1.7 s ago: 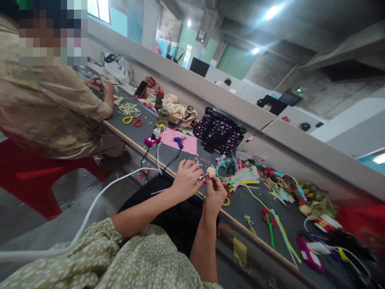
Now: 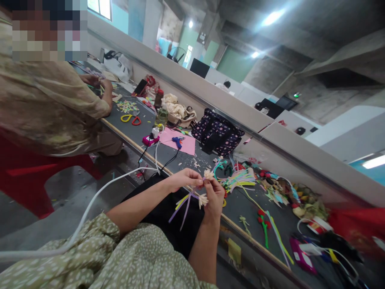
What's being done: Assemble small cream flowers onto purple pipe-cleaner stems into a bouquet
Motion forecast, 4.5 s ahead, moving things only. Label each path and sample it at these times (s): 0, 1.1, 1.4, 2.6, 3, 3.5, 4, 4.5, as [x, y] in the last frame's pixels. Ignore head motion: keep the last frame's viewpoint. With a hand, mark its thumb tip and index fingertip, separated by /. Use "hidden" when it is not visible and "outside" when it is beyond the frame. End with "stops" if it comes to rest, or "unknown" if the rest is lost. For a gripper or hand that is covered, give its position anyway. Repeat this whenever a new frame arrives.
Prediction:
bunch of cream flowers on purple and yellow pipe-cleaner stems: [195, 190] [192, 189] [193, 189] [193, 183] [197, 181] [201, 173] [199, 173] [198, 183]
left hand: [225, 182]/[223, 186] [223, 186]/[223, 186] [223, 184]/[222, 184] [221, 175]/[221, 180] [212, 166]/[210, 165] [225, 177]/[224, 176] [225, 177]/[225, 179] [228, 181]/[225, 181]
right hand: [227, 180]/[225, 180] [226, 182]/[225, 184] [226, 181]/[225, 183] [227, 178]/[225, 179] [233, 176]/[231, 175] [229, 177]/[227, 176] [228, 179]/[227, 178] [229, 179]/[227, 179]

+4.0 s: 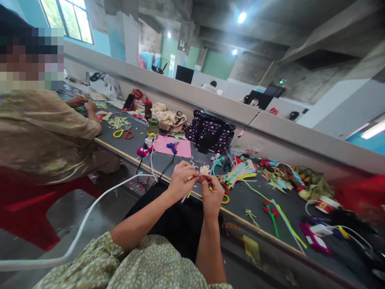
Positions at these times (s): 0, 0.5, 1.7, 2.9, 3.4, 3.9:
bunch of cream flowers on purple and yellow pipe-cleaner stems: [195, 178] [195, 188] [192, 190] [194, 186] [190, 190] [190, 191]

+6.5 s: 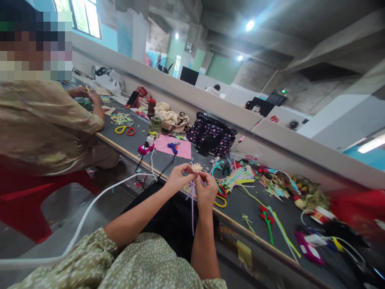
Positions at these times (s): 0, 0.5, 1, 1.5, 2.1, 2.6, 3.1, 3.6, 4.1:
bunch of cream flowers on purple and yellow pipe-cleaner stems: [193, 183] [188, 182] [191, 176] [190, 177] [188, 183] [187, 185] [191, 188] [194, 182] [193, 175]
left hand: [216, 175]/[214, 174] [215, 172]/[211, 173] [211, 173]/[210, 171] [211, 178]/[207, 177] [208, 185]/[208, 182] [208, 185]/[208, 185] [207, 192]/[210, 195] [211, 188]/[218, 174] [216, 176]/[212, 178]
right hand: [219, 175]/[219, 174] [214, 177]/[213, 177] [215, 180]/[215, 181] [212, 184]/[211, 184] [209, 189]/[208, 185] [211, 191]/[209, 188] [212, 191]/[211, 191] [218, 184]/[216, 185] [214, 183]/[214, 181]

